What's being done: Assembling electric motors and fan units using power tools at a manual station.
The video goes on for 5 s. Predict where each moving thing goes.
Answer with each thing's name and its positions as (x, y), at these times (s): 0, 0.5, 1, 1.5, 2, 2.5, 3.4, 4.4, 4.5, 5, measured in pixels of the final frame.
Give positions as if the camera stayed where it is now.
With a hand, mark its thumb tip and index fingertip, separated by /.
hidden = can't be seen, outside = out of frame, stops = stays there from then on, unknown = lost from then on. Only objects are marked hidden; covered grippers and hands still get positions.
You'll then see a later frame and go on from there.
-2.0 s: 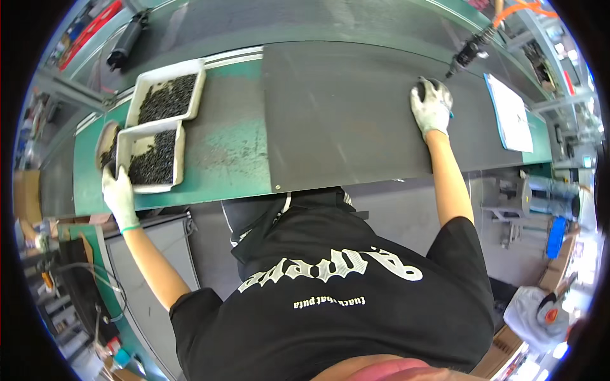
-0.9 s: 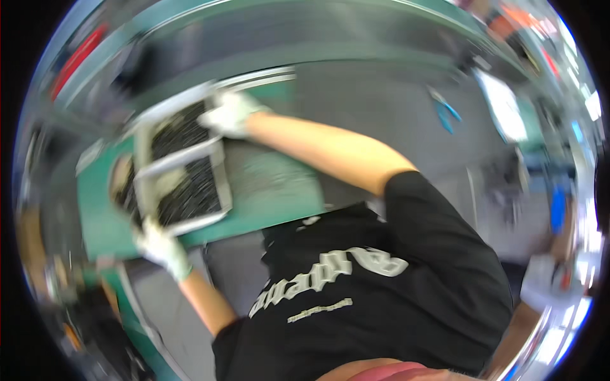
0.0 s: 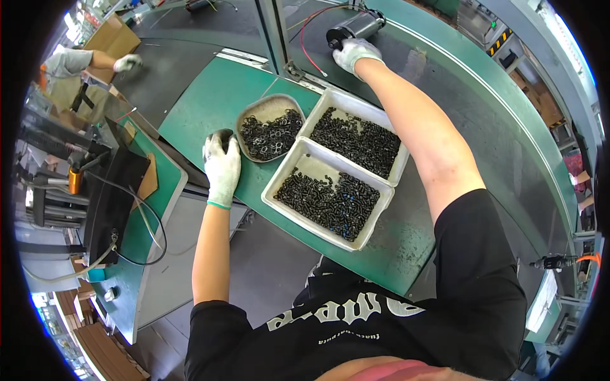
grey cylindrical electric motor with wires: (357, 27) (363, 30) (421, 60) (490, 221) (478, 269) (478, 269) (478, 269) (478, 269) (478, 269) (477, 261)
pneumatic screwdriver with orange hose: (553, 262) (553, 262) (553, 262) (553, 262) (553, 262) (547, 261) (516, 313) (508, 305) (507, 306) (514, 286)
small black screw: hidden hidden hidden hidden hidden hidden (468, 295) (466, 300) (468, 303) (476, 278)
left hand: (231, 140)/(229, 136) (233, 140)/(229, 138) (240, 136)/(226, 129) (317, 126)/(311, 108) (340, 110)/(341, 99) (345, 109)/(343, 93) (465, 291)/(470, 288) (468, 298)/(459, 304) (468, 298)/(461, 309) (462, 269)/(466, 279)
right hand: (333, 51)/(340, 40) (326, 52)/(340, 54) (441, 72)/(451, 84) (472, 258)/(470, 272) (539, 285)/(540, 283) (557, 254)/(558, 249) (525, 313)/(531, 289) (540, 293)/(543, 279) (542, 294)/(544, 281) (541, 285)/(546, 271)

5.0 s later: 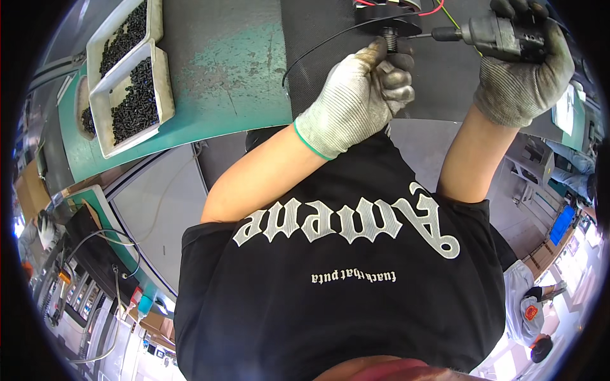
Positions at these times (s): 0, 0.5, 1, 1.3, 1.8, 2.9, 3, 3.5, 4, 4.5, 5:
grey cylindrical electric motor with wires: (386, 11) (387, 8) (389, 10) (389, 7) outside outside outside outside outside outside (391, 11)
pneumatic screwdriver with orange hose: (503, 37) (497, 31) (479, 32) (476, 24) (514, 64) (520, 70) (521, 69) (543, 99) (523, 86) (495, 63) (487, 24)
small black screw: hidden hidden hidden hidden hidden hidden hidden (427, 88) (416, 82) (400, 70) hidden
left hand: (378, 38)/(400, 51) (379, 32)/(409, 46) (387, 43)/(407, 54) (387, 35)/(404, 54) (341, 78)/(327, 66) (117, 89)/(117, 92) (115, 90)/(109, 82) (404, 89)/(424, 86) (402, 77)/(414, 83) (388, 55)/(402, 79) (391, 40)/(404, 50)

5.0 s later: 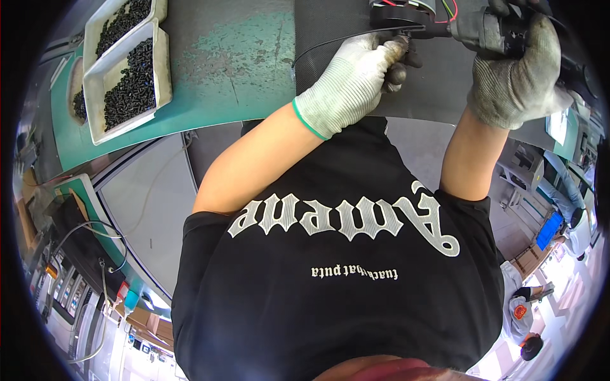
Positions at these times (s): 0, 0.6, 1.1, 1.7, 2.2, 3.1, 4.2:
grey cylindrical electric motor with wires: (402, 11) (404, 9) (410, 5) outside outside stops
blue-handled pliers: (506, 45) (506, 45) (506, 45) (506, 45) (496, 28) (478, 15) (504, 18)
pneumatic screwdriver with orange hose: (496, 33) (469, 18) (519, 50) (562, 64) hidden hidden hidden
left hand: (400, 40)/(412, 50) (412, 46)/(413, 55) (413, 43)/(418, 50) (385, 36)/(421, 58) (70, 102)/(65, 101) (69, 93)/(68, 93) outside

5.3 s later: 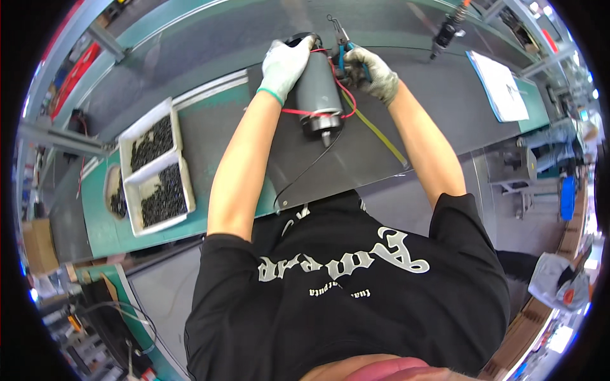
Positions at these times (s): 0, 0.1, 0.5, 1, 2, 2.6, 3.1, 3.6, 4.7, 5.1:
grey cylindrical electric motor with wires: (317, 86) (324, 91) (381, 87) (362, 89) (305, 1) outside stops
blue-handled pliers: (346, 50) (361, 49) (420, 74) (414, 77) hidden (413, 76) (411, 73) (379, 46) (384, 49) (368, 55)
small black retaining ring: (330, 17) (347, 15) (399, 82) hidden hidden hidden hidden hidden hidden hidden
left hand: (312, 38)/(285, 46) (327, 36)/(292, 36) (401, 127)/(391, 45) (388, 141)/(384, 66) (327, 154)/(301, 119) (384, 60)/(381, 55) (313, 42)/(305, 38) (318, 37)/(311, 35) (360, 77)/(360, 58) (360, 66)/(362, 60)
right hand: (349, 57)/(340, 55) (360, 60)/(349, 53) (453, 107)/(435, 65) (449, 97)/(422, 63) (299, 4)/(306, 2) (368, 82)/(370, 66) (385, 72)/(390, 60) (374, 45)/(388, 41) (363, 53)/(371, 50) (362, 53)/(361, 48)

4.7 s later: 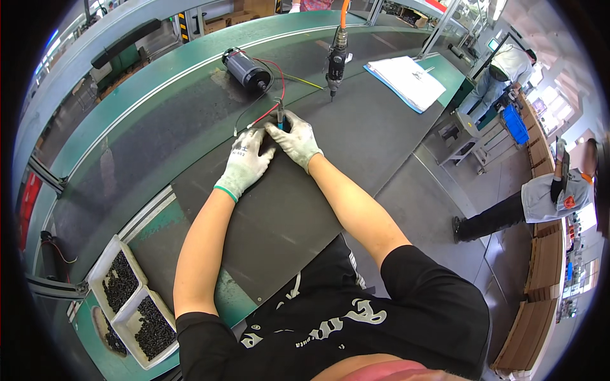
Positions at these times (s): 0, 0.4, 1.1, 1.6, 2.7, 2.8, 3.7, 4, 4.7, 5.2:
blue-handled pliers: (280, 118) (268, 132) (263, 129) (265, 127) (275, 113) stops
left hand: (273, 149)/(266, 129) (269, 139)/(268, 130) (260, 128)/(259, 124) (263, 131)/(261, 124) (270, 141)/(267, 126) stops
right hand: (266, 125)/(273, 116) (265, 126)/(263, 119) (265, 132)/(264, 125) (268, 128)/(268, 121) (279, 117)/(277, 115) (279, 117)/(276, 115) (278, 119)/(274, 117) stops

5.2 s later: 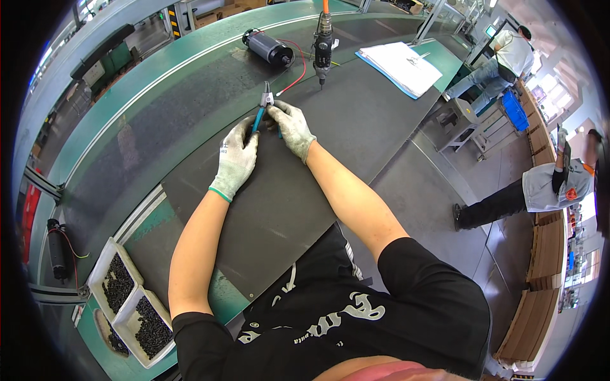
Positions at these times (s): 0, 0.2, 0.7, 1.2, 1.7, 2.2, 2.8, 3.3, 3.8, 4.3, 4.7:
blue-handled pliers: (266, 107) (266, 108) (266, 108) (285, 100) (291, 99) (286, 106) (291, 108) (286, 111) (290, 108) (289, 107) (284, 107)
left hand: (256, 135)/(254, 120) (257, 137)/(254, 121) (255, 139)/(253, 122) (271, 132)/(264, 118) (266, 137)/(262, 125) (261, 138)/(259, 129) (263, 140)/(262, 132) (271, 139)/(267, 128) (275, 136)/(271, 126) (267, 141)/(264, 130) (266, 142)/(265, 132)
right hand: (267, 110)/(262, 114) (262, 115)/(261, 114) (255, 127)/(262, 114) (281, 111)/(287, 95) (283, 105)/(284, 91) (273, 108)/(276, 115) (273, 107)/(275, 110) (283, 100)/(281, 98) (288, 96)/(283, 97) (276, 106)/(278, 104) (274, 107)/(274, 107)

